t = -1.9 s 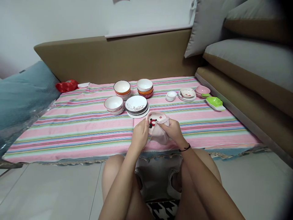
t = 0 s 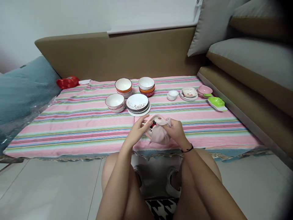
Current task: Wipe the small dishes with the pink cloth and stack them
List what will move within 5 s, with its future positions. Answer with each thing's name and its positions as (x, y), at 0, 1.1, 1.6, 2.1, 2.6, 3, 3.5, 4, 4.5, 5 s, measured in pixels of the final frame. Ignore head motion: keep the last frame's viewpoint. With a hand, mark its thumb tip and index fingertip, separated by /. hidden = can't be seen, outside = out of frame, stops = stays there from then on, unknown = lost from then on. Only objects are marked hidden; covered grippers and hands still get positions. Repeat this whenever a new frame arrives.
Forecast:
small pink square dish with cat print: (156, 126) (158, 121) (158, 121) (157, 126) (157, 127) (157, 124) (162, 124) (161, 125) (153, 122) (152, 124)
pink cloth: (161, 133) (162, 132) (161, 133) (161, 134) (162, 134) (161, 134) (160, 137) (162, 133) (155, 129) (157, 126)
left hand: (153, 122)/(153, 118) (154, 122)/(151, 114) (150, 119)/(153, 116) (152, 120)/(157, 119) (152, 120)/(156, 120) (149, 118)/(153, 118) (156, 121)/(161, 120) (155, 129)/(157, 119) (147, 125)/(148, 116) (149, 120)/(151, 118)
right hand: (160, 123)/(167, 128) (161, 121)/(163, 123) (160, 122)/(163, 125) (160, 124)/(164, 127) (159, 123)/(163, 125) (155, 128)/(158, 123) (156, 125)/(164, 123) (162, 121)/(167, 118) (157, 128)/(155, 125) (148, 137)/(146, 124)

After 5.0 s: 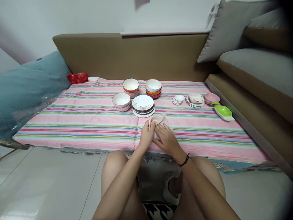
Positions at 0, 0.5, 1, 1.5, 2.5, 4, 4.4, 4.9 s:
small pink square dish with cat print: (157, 125) (156, 124) (158, 125) (156, 123) (152, 122) (154, 124) (157, 124) (152, 121)
left hand: (154, 122)/(156, 120) (148, 120)/(153, 120) (152, 121)/(157, 119) (149, 118)/(153, 118) (143, 118)/(146, 119) (147, 119)/(151, 117) (149, 120)/(153, 118) (144, 118)/(147, 118)
right hand: (152, 139)/(151, 125) (151, 142)/(148, 132) (153, 139)/(151, 127) (156, 132)/(155, 122) (151, 139)/(147, 131) (150, 138)/(148, 127) (153, 133)/(153, 122) (150, 137)/(149, 129)

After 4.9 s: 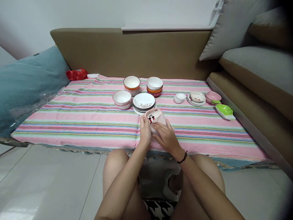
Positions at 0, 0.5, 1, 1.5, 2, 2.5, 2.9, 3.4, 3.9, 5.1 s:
small pink square dish with cat print: (154, 119) (159, 121) (155, 118) (160, 122) (157, 122) (159, 123) (159, 123) (161, 130) (154, 122) (155, 121)
pink cloth: (159, 125) (161, 126) (159, 127) (160, 132) (161, 132) (163, 131) (163, 128) (169, 134) (161, 122) (162, 124)
left hand: (146, 116)/(149, 116) (152, 117)/(155, 116) (146, 115)/(150, 115) (153, 116)/(156, 117) (157, 124)/(153, 117) (156, 124)/(154, 117) (155, 124)/(153, 116) (161, 131)/(163, 123) (153, 123)/(150, 116) (154, 121)/(150, 116)
right hand: (152, 135)/(151, 127) (156, 132)/(154, 123) (161, 129)/(156, 125) (166, 127)/(159, 123) (163, 129)/(156, 123) (164, 124)/(169, 123) (171, 123)/(167, 117) (178, 118)/(177, 118) (172, 121)/(171, 117) (170, 123)/(170, 120)

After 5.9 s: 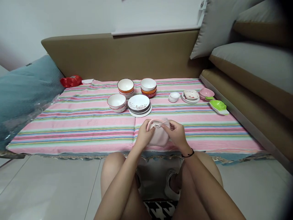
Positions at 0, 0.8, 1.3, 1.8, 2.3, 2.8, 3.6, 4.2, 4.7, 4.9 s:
small pink square dish with cat print: (157, 130) (156, 130) (157, 128) (153, 124) (145, 121) (151, 124) (160, 128) stops
pink cloth: (160, 135) (158, 141) (161, 137) (157, 124) (149, 119) (150, 121) (161, 133) (165, 128) (170, 129) (172, 126)
left hand: (154, 128)/(156, 123) (157, 133)/(152, 127) (155, 130)/(151, 125) (149, 121)/(145, 119) (142, 120)/(139, 120) unknown
right hand: (162, 125)/(163, 127) (158, 128)/(158, 131) (159, 127)/(160, 118) (160, 124)/(163, 119) (157, 127)/(164, 134) (156, 130)/(160, 136) (164, 124)/(170, 130) (169, 121)/(171, 127) (169, 119)/(169, 123) (169, 119)/(172, 115)

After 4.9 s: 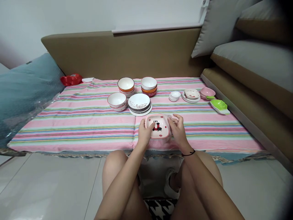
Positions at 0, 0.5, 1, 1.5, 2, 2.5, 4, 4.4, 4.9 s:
small pink square dish with cat print: (157, 126) (158, 128) (158, 127) (157, 126) (157, 126) (159, 128) (158, 130) (158, 133) (157, 135)
pink cloth: (172, 125) (167, 139) (166, 139) (168, 130) (169, 124) (164, 122) (166, 125) (164, 126) (162, 127)
right hand: (169, 118)/(172, 115) (167, 121)/(167, 118) (165, 121)/(170, 126) (170, 120)/(171, 130) (173, 119)/(172, 131) (169, 121)/(167, 117) (164, 123)/(163, 117) (162, 125)/(165, 129) (161, 128)/(164, 129)

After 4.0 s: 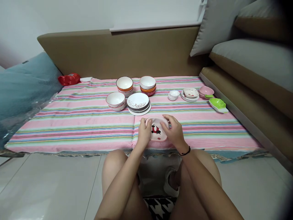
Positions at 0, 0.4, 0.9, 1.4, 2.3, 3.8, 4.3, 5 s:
small pink square dish with cat print: (157, 130) (157, 132) (156, 134) (161, 119) (159, 127) (159, 130) (156, 132) (156, 124)
pink cloth: (165, 125) (163, 126) (161, 126) (170, 128) (168, 131) (166, 133) stops
left hand: (150, 120)/(149, 124) (154, 121)/(154, 124) (151, 118)/(151, 118) (164, 123)/(160, 119) (155, 125)/(156, 129) (155, 125)/(158, 126) (155, 125)/(158, 127) (152, 121)/(155, 117)
right hand: (163, 123)/(162, 117) (161, 125)/(163, 128) (160, 127)/(163, 128) (169, 117)/(173, 125) (167, 119)/(169, 125) (163, 123)/(170, 129) (158, 126)/(166, 129) (166, 119)/(171, 127)

